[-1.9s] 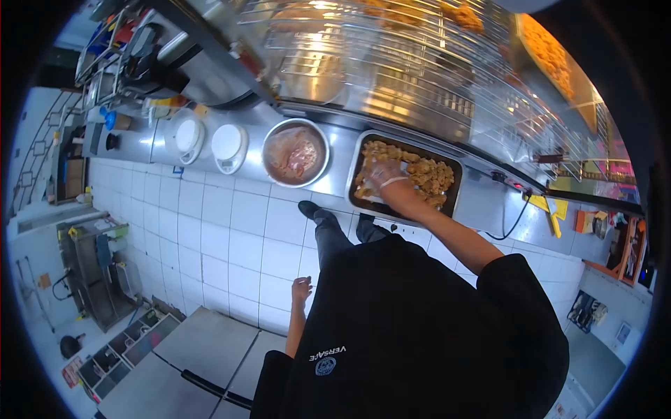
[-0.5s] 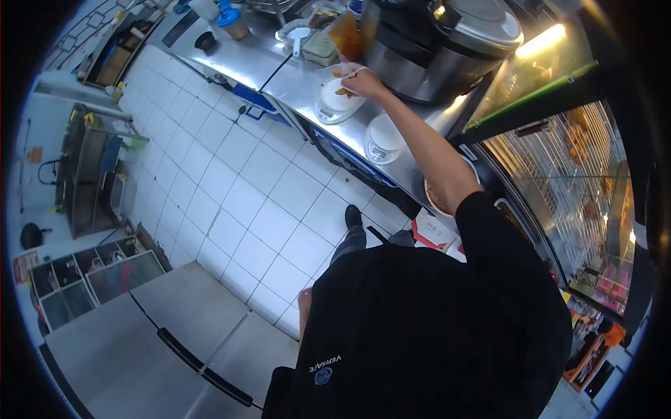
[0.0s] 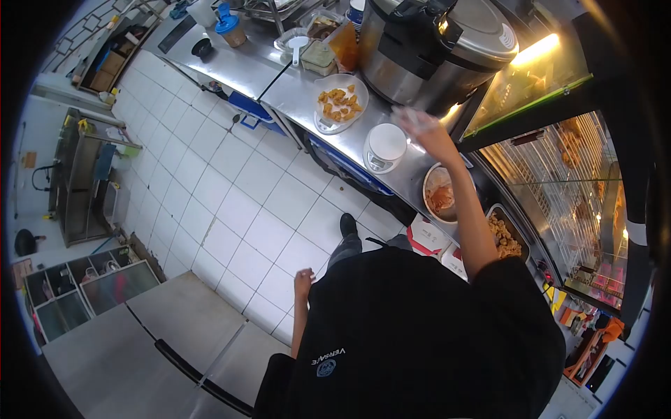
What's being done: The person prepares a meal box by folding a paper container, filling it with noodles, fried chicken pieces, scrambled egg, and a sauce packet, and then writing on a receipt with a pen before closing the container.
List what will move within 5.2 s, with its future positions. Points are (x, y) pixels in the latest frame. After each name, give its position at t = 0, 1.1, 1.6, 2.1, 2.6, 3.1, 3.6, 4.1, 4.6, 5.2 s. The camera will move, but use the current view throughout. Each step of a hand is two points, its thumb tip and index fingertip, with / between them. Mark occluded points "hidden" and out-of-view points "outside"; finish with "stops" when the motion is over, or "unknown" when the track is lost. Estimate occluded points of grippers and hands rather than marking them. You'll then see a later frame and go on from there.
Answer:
handful of fried chicken pieces: (340, 104) (350, 94) (481, 280) (533, 355) (571, 335) (570, 317) (570, 317) (570, 317) hidden hidden
translucent plastic bowl: (341, 101) (349, 93) (480, 279) (537, 358) (575, 341) (579, 326) (580, 326) (562, 326) (513, 289) (401, 170)
left hand: (312, 272)/(310, 269) (312, 296)/(308, 294) (356, 252)/(354, 249) (489, 326)/(486, 322) (565, 332)/(567, 328) (584, 313)/(585, 312) (581, 319)/(583, 317) (539, 342)/(541, 338) (476, 332)/(471, 327) (442, 275)/(435, 269)
right hand: (403, 125)/(402, 113) (359, 116)/(363, 119) (490, 300)/(485, 293) (530, 369)/(530, 364) (572, 348)/(571, 346) (574, 333)/(579, 333) (574, 336)/(576, 336) (566, 338)/(564, 332) (528, 307)/(523, 302) (423, 196)/(420, 189)

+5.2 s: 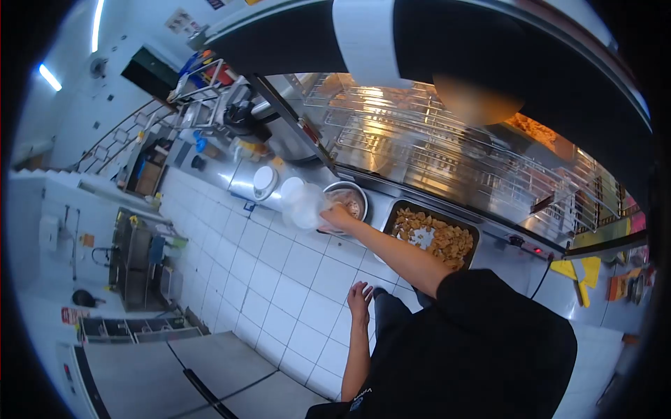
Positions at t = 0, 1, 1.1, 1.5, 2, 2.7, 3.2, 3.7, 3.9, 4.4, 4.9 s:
steel tray of fried chicken: (432, 236) (444, 270) (467, 293) (587, 288) (612, 206) hidden hidden hidden hidden hidden hidden
translucent plastic bowl: (305, 206) (310, 188) (311, 186) (313, 179) stops
white paper receipt: (367, 42) (367, 42) (367, 42) (367, 42) (367, 42) (379, 40) (409, 67) (415, 69) (411, 70) (418, 75) (541, 147)
left hand: (360, 284)/(361, 282) (391, 253)/(388, 250) (421, 266)/(418, 263) (528, 254)/(531, 247) (500, 241)/(502, 231) (390, 86)/(354, 44) (415, 133)/(392, 49) (418, 145)/(400, 54) (415, 149)/(398, 54) (416, 160)/(406, 66) (521, 227)/(536, 127)
right hand: (319, 219)/(319, 215) (474, 297)/(479, 290) (483, 327)/(490, 317) (573, 363)/(576, 350) (617, 241)/(614, 227) (548, 206)/(563, 201) (573, 244)/(586, 239) (437, 260)/(438, 263) (431, 256)/(425, 253) (441, 231)/(442, 224) (471, 261)/(471, 259)

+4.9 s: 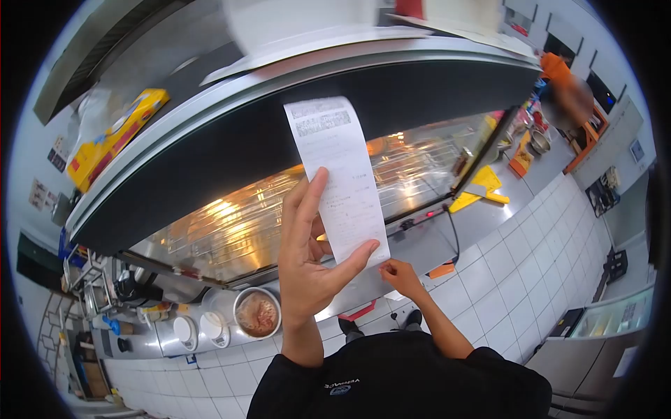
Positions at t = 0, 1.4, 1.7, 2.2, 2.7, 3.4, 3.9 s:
white paper receipt: (343, 180) (527, 122) (531, 131) (507, 155) (502, 154) (526, 147) (523, 141)
gray scoop: hidden (514, 126) (490, 140) (493, 118) (499, 141) (525, 117) (522, 150)
left hand: (373, 244)/(327, 171) (531, 131)/(518, 110) (534, 139)/(521, 126) (509, 153)/(501, 152) (502, 149)/(500, 153) (526, 151)/(523, 146) (523, 145)/(517, 134)
right hand: (383, 271)/(382, 270) (525, 124)/(523, 122) (496, 144)/(494, 144) (499, 128)/(496, 123) (508, 143)/(507, 145) (535, 116)/(533, 122) (532, 155)/(530, 151)

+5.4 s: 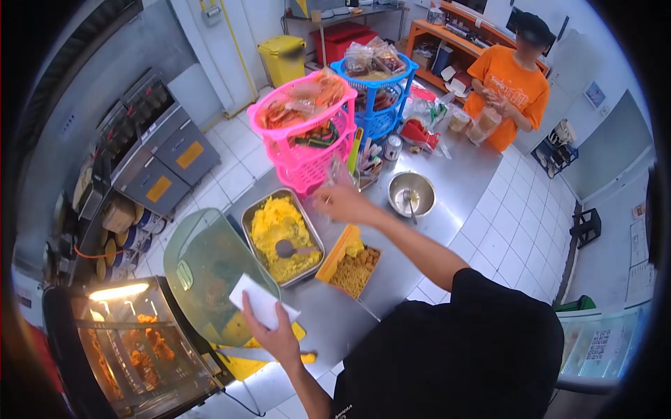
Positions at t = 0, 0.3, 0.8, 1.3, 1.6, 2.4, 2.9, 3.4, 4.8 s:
white paper receipt: (262, 302) (302, 295) (333, 276) (339, 252) (353, 267) (347, 268) (342, 269) (344, 269) (364, 286)
red sauce packet: hidden (387, 61) (386, 56) (380, 242) (373, 261) (370, 255) (371, 254) hidden (371, 255)
left hand: (277, 306)/(246, 293) (321, 289)/(287, 280) (358, 261)/(323, 256) (385, 239)/(321, 234) (408, 263)/(328, 254) unknown
right hand: (317, 204)/(318, 198) (391, 65)/(394, 64) (397, 50)/(397, 51) (387, 231)/(383, 232) (369, 257)/(366, 257) (368, 250)/(362, 254) (371, 249)/(366, 254) (367, 251)/(362, 252) (424, 256)/(426, 248)

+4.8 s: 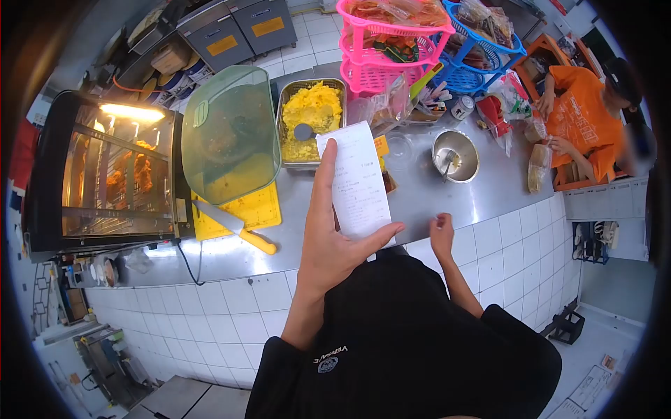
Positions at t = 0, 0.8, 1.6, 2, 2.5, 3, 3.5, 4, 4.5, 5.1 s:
white paper receipt: (359, 186) (416, 225) (419, 211) stops
black pen: hidden hidden hidden hidden hidden (495, 180) (449, 201) (446, 204) (447, 206) (446, 209)
left hand: (402, 228)/(333, 142) (419, 229)/(416, 201) (430, 219)/(420, 191) (431, 217)/(420, 192) (428, 219)/(418, 194) (425, 221)/(412, 197) stops
right hand: (433, 219)/(439, 215) (495, 232)/(474, 225) (448, 110)/(445, 103) (436, 109)/(432, 103) (435, 104)/(433, 97) (466, 194)/(467, 203) (425, 215)/(425, 209) (423, 215)/(424, 211) (424, 219)/(423, 216) (424, 223)/(424, 220)

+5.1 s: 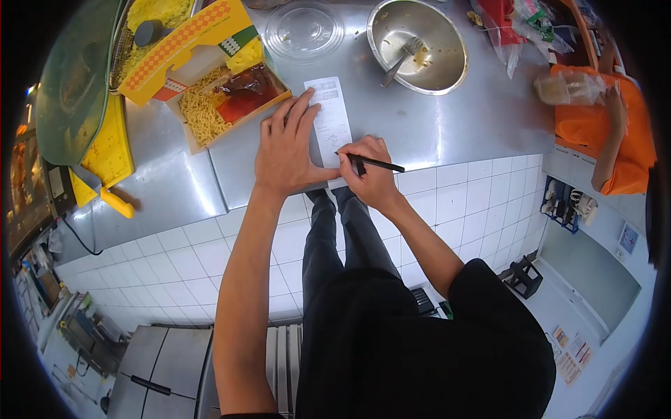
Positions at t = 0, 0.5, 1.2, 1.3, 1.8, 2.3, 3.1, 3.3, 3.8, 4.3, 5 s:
yellow paper meal box: (218, 86) (218, 86) (218, 86) (218, 86) (218, 86) (218, 86) (217, 80) (217, 96) (223, 83) (245, 111) (242, 102)
black pen: (370, 161) (376, 166) (379, 175) (383, 172) (427, 113) (366, 55) stops
left hand: (340, 163)/(317, 109) (341, 166)/(316, 108) (342, 169)/(315, 110) (344, 170)/(315, 109) (348, 171)/(315, 104) (218, 149)/(196, 152) (147, 114)/(139, 88) (153, 125)/(145, 100) (151, 122)/(132, 85) (197, 174)/(196, 143) (206, 132)/(196, 139)
right hand: (346, 159)/(344, 154) (348, 162)/(348, 158) (353, 169)/(353, 166) (356, 163)/(356, 160) (383, 151)/(395, 134) (340, 138)/(350, 114) (267, 22)/outside (277, 41)/(243, 8) (286, 35)/(251, 5) (314, 114)/(277, 99) (284, 90)/(290, 71)

